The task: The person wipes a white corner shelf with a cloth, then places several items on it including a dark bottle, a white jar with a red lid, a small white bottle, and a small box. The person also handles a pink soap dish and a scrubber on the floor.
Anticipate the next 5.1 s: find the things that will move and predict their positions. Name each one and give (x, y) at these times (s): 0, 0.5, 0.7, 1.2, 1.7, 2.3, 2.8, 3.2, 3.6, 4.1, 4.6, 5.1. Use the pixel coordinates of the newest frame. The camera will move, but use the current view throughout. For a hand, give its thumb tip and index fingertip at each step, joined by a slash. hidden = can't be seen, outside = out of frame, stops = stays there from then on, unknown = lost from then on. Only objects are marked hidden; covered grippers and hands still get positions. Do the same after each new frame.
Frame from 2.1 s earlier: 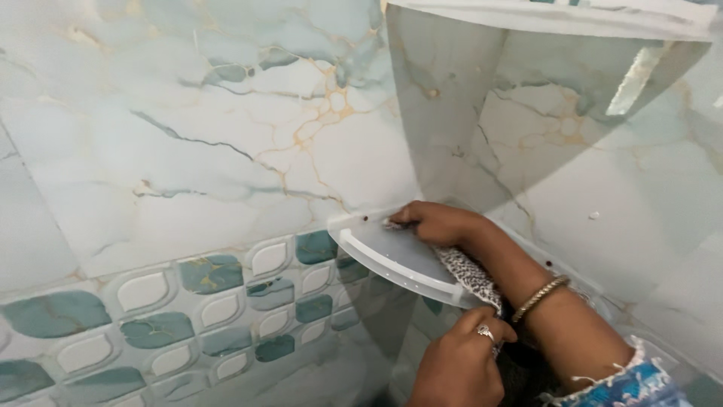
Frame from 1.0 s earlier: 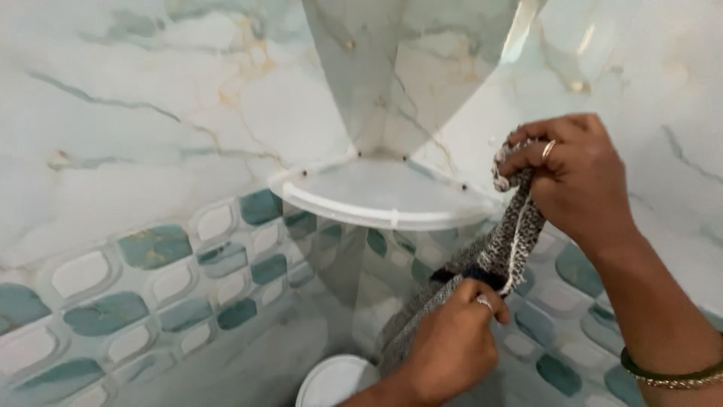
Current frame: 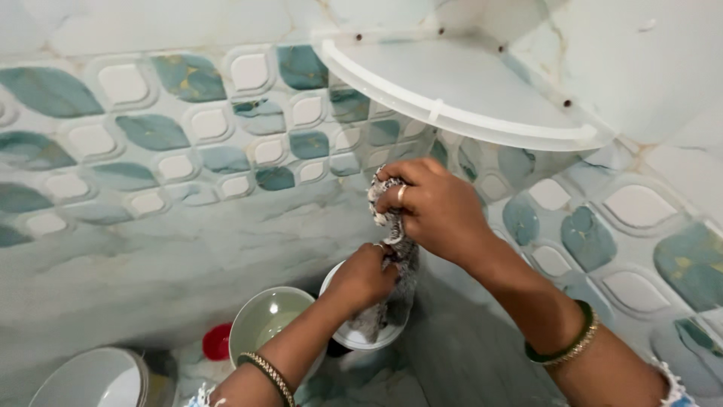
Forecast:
grey patterned cloth: (395, 266) (384, 286) (384, 325) stops
left hand: (392, 270)/(391, 260) (379, 304)/(372, 302) (355, 319)/(343, 314) outside outside outside outside outside outside outside outside outside
right hand: (404, 210)/(383, 211) (385, 235)/(381, 224) (382, 236)/(362, 234) (235, 357)/(227, 356) outside outside outside outside outside outside outside outside

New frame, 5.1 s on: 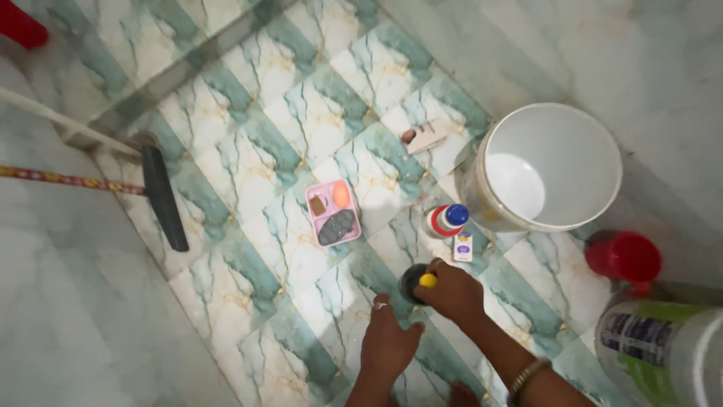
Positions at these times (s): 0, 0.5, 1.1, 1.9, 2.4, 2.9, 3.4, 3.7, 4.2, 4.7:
dark bottle with yellow cap: (418, 284) outside hidden hidden hidden hidden hidden hidden hidden hidden
left hand: (422, 324)/(385, 292) (577, 394)/(480, 279) unknown
right hand: (416, 292)/(429, 273) (643, 384)/(686, 368) unknown

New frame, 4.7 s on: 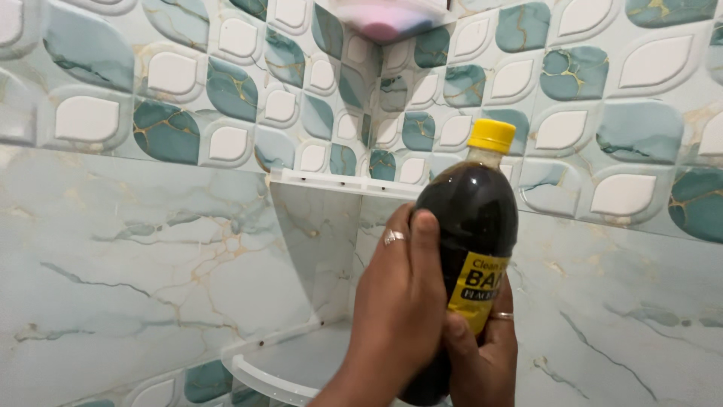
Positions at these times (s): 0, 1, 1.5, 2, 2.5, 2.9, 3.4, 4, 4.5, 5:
dark bottle with yellow cap: (463, 266) (449, 135) (418, 72) (397, 104) (393, 105) (384, 112) (380, 110) (417, 99) stops
left hand: (420, 220)/(432, 225) (367, 165)/(363, 150) (351, 172)/(352, 164) (359, 187)/(357, 162) (362, 193)/(357, 163) (363, 202)/(363, 168) (351, 196)/(356, 168) (340, 252)/(336, 206) (291, 378)/(281, 322) unknown
right hand: (454, 311)/(475, 253) (495, 137)/(451, 126) (413, 67)/(443, 64) (391, 97)/(426, 99) (389, 146)/(431, 103) (377, 160)/(411, 124) (372, 133)/(410, 108) (379, 182)/(401, 150) (290, 347)/(291, 273) outside

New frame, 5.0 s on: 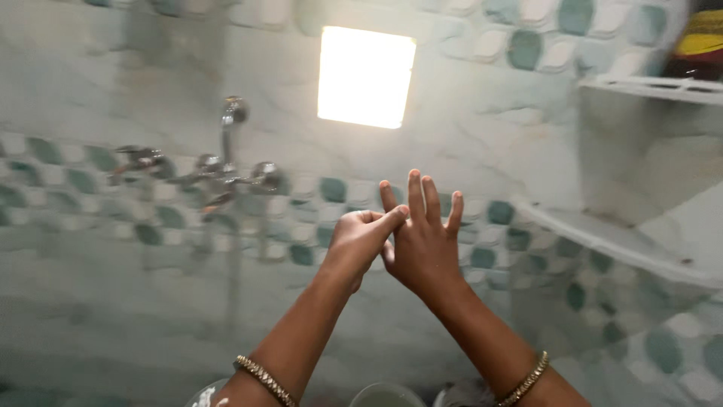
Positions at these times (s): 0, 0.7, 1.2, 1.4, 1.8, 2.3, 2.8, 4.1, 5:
left hand: (404, 209)/(401, 229) (107, 368)/(132, 376) outside outside outside outside outside outside outside
right hand: (386, 243)/(386, 186) outside/(101, 342) outside outside outside outside outside outside outside/(36, 389)

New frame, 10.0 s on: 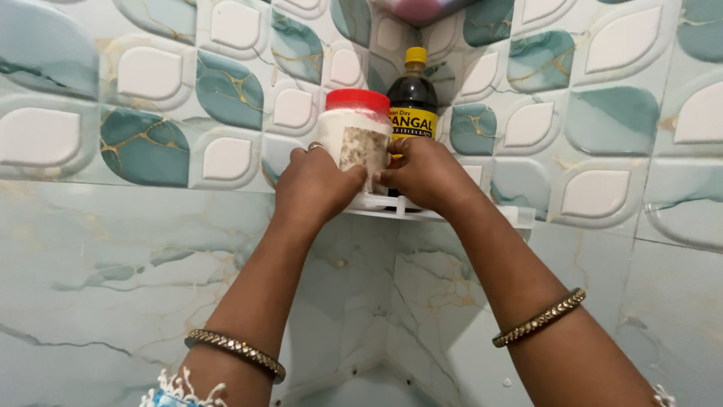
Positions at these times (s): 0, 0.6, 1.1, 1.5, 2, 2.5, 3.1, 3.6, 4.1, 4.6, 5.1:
white jar with red lid: (355, 144) (356, 143) (360, 144) (350, 147) (413, 149) (454, 145) (449, 142) (442, 141) (444, 123) stops
left hand: (361, 172)/(321, 160) (355, 173)/(307, 153) (346, 175)/(319, 160) (353, 185)/(304, 154) (406, 183)/(378, 174) (422, 191)/(423, 149) (407, 183)/(409, 152) (383, 150)/(381, 150) (345, 171)/(338, 153) (372, 240)/(354, 230) outside
right hand: (377, 178)/(386, 152) (383, 171)/(397, 156) (400, 142)/(413, 128) (373, 135)/(378, 149) (435, 124)/(461, 137) (449, 151)/(500, 147) (443, 164)/(490, 148) (438, 165)/(484, 150) (482, 188)/(514, 158) (468, 265)/(451, 249) outside

